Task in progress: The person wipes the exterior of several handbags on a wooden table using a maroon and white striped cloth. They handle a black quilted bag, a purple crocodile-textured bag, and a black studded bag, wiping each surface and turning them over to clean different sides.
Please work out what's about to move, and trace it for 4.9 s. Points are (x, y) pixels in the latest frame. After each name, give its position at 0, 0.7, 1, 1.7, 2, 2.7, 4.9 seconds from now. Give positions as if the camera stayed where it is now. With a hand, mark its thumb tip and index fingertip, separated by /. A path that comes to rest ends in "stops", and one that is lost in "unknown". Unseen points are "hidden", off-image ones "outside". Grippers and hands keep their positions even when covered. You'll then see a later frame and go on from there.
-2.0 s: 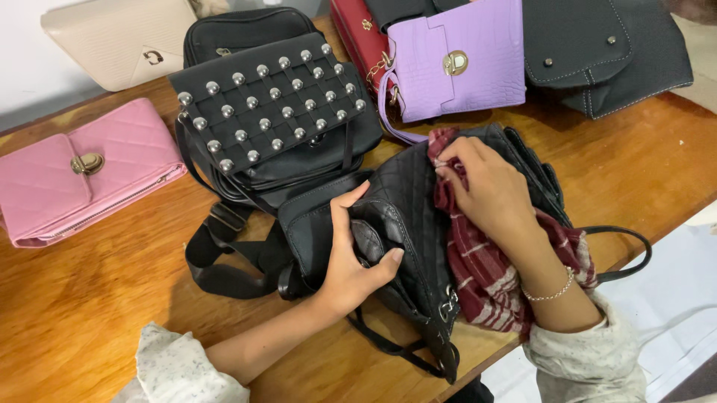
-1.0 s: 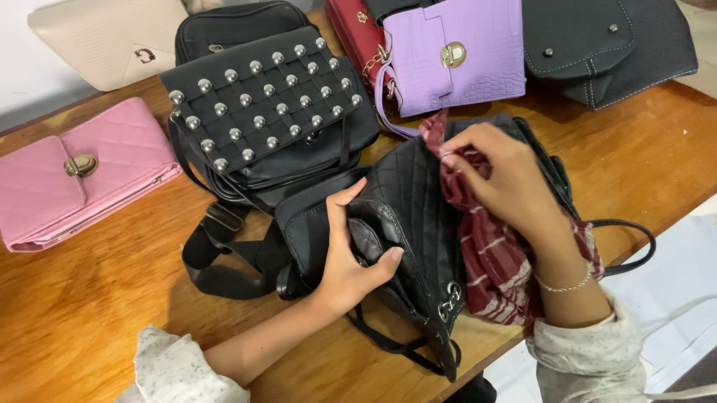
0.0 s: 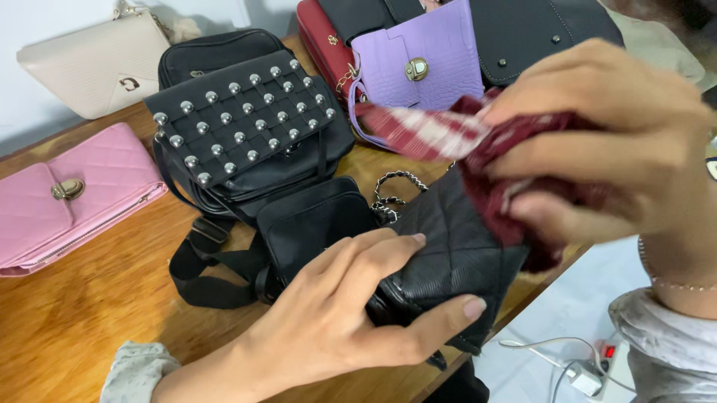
maroon and white striped cloth: (510, 168) (527, 142) (553, 193) stops
black quilted bag: (454, 252) (438, 195) (456, 161) (304, 218) (45, 341) outside outside
pink quilted bag: (69, 197) (69, 197) (69, 197) (69, 197) (69, 197) (69, 197) (62, 139)
left hand: (422, 312)/(486, 308) (407, 315)/(421, 233) (404, 291)/(366, 223) (368, 392)/(238, 370) outside outside (65, 178)/outside
right hand: (518, 189)/(517, 153) (559, 91)/(560, 62) (584, 114)/(593, 94) (384, 225)/(390, 118) (250, 299)/(227, 188) outside outside/(4, 56)

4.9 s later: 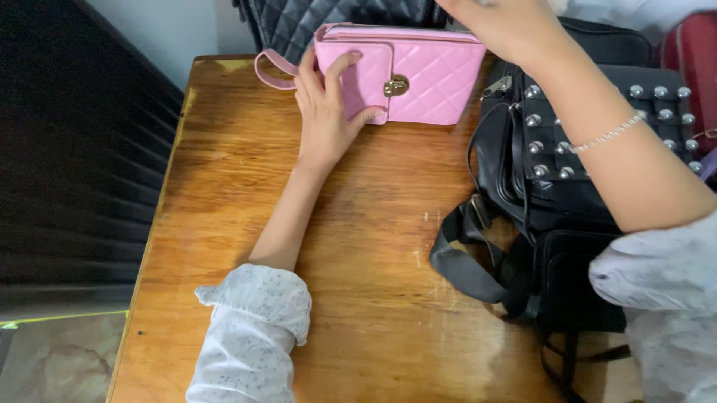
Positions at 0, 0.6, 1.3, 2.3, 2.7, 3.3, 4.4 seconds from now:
black quilted bag: (330, 13) outside stops
purple crocodile-textured bag: (708, 166) (708, 166) outside (707, 318) outside outside outside
pink quilted bag: (398, 78) (446, 98) stops
left hand: (383, 114)/(352, 53) (570, 184)/(589, 129) outside outside outside outside outside

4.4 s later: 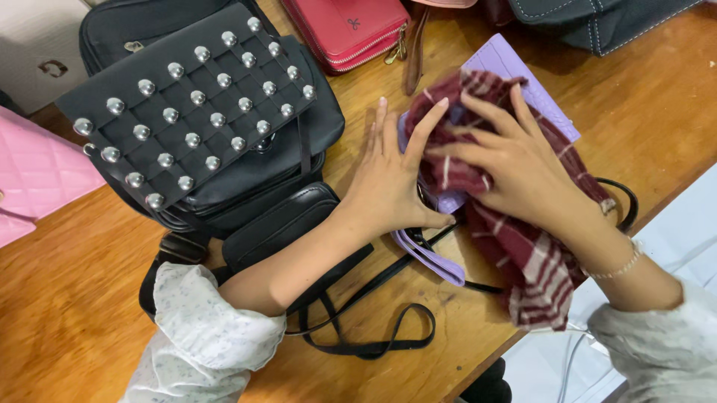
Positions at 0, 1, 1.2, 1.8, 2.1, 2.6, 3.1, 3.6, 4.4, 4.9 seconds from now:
maroon and white striped cloth: (510, 218) (520, 232) (513, 205) (510, 185) (502, 218) (531, 179) (625, 100) (490, 107) (466, 111) (456, 122)
purple crocodile-textured bag: (487, 123) (495, 114) (473, 135) (454, 139) (508, 106) (473, 128) (461, 55) (441, 113) (432, 97) (428, 97)
left hand: (445, 218)/(439, 102) (454, 224)/(440, 98) (454, 224)/(442, 96) (450, 221)/(439, 93) (449, 217)/(441, 92) (455, 212)/(445, 91) (389, 79)/(430, 80) (396, 96)/(453, 157) (389, 102)/(444, 147) (374, 95)/(444, 144)
right hand: (471, 189)/(436, 151) (466, 204)/(437, 179) (460, 139)/(453, 113) (469, 110)/(460, 77) (460, 159)/(443, 138) (490, 111)/(488, 83) outside (501, 62)/(507, 25) (477, 87)/(477, 54) (481, 92)/(471, 47)

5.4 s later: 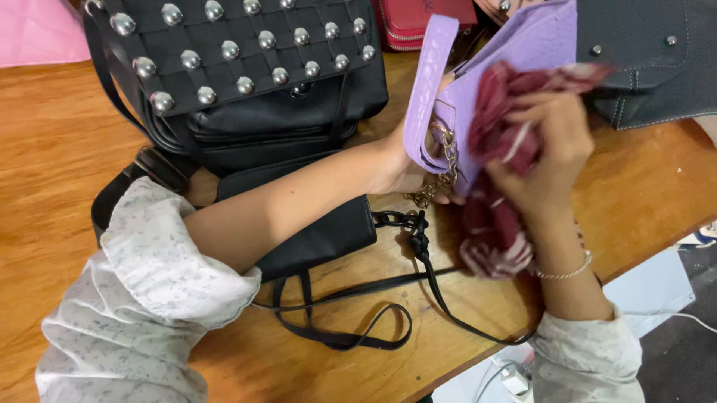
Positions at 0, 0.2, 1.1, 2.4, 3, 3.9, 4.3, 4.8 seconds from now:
maroon and white striped cloth: (501, 146) (520, 148) (486, 164) (481, 165) (479, 168) (490, 170) (545, 178) (544, 178)
purple crocodile-textured bag: (510, 73) (491, 105) (521, 68) (528, 72) (534, 69) (532, 76) (523, 102) (526, 95)
left hand: (433, 73)/(491, 148) (437, 73)/(495, 148) (428, 79)/(487, 134) (437, 83)/(495, 128) (448, 89)/(497, 132) (460, 100)/(497, 132) (463, 102)/(499, 149) (479, 100)/(499, 131)
right hand: (497, 144)/(517, 121) (532, 112)/(539, 83) (484, 138)/(497, 113) (501, 148)/(507, 120) (488, 144)/(498, 123) (513, 144)/(521, 119) (605, 85)/(617, 65) (586, 83)/(597, 70)

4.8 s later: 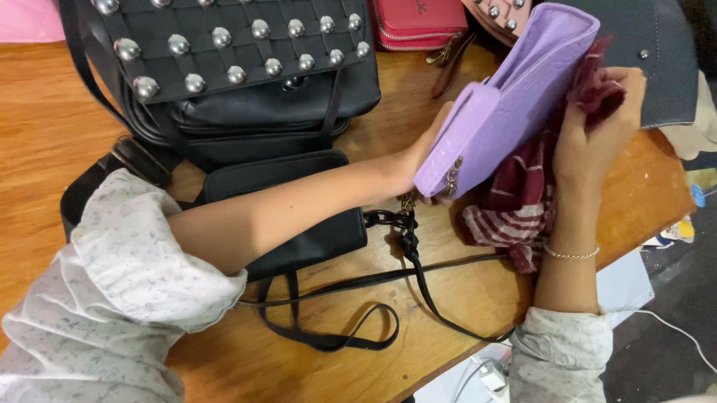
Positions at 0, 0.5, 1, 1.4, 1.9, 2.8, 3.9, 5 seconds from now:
maroon and white striped cloth: (529, 185) (565, 196) (518, 201) (510, 209) (522, 221) (519, 234) (570, 205) (539, 213)
purple crocodile-textured bag: (515, 103) (559, 106) (490, 141) (484, 149) (489, 153) (483, 157) (480, 132) (478, 143)
left hand: (471, 105)/(487, 137) (503, 191)/(489, 94) (458, 220)/(466, 105) (448, 229)/(468, 111) (435, 230)/(458, 119) (463, 226)/(468, 127) (434, 214)/(458, 119) (438, 216)/(461, 119)
right hand: (573, 95)/(584, 84) outside/(702, 88) (524, 145)/(532, 121) (501, 150)/(513, 125) (524, 148)/(545, 123) (507, 152)/(520, 113) (492, 161)/(491, 135) (526, 111)/(548, 83)

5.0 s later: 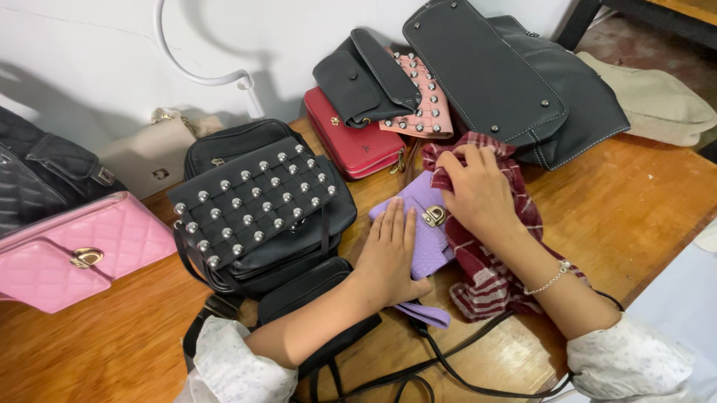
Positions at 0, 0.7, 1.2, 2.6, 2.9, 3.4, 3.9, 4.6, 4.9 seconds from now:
maroon and white striped cloth: (487, 252) (477, 265) (481, 247) (465, 247) (469, 246) (467, 246) (482, 251) (481, 269) (485, 263)
purple crocodile-textured bag: (428, 218) (424, 216) (431, 188) (413, 207) (411, 204) (411, 203) (429, 184) stops
left hand: (428, 283)/(406, 208) (428, 291)/(416, 216) (411, 274)/(405, 173) (418, 265)/(403, 197) (430, 258)/(398, 197) (426, 256)/(405, 193) (423, 259)/(392, 188) (426, 260)/(397, 171) (421, 262)/(401, 168)
right hand: (436, 188)/(436, 169) (416, 216)/(414, 197) (399, 226)/(389, 200) (421, 182)/(415, 163) (415, 183)/(420, 160) (420, 185)/(408, 167) (398, 216)/(390, 195) (411, 229)/(405, 220) (399, 215)/(393, 201)

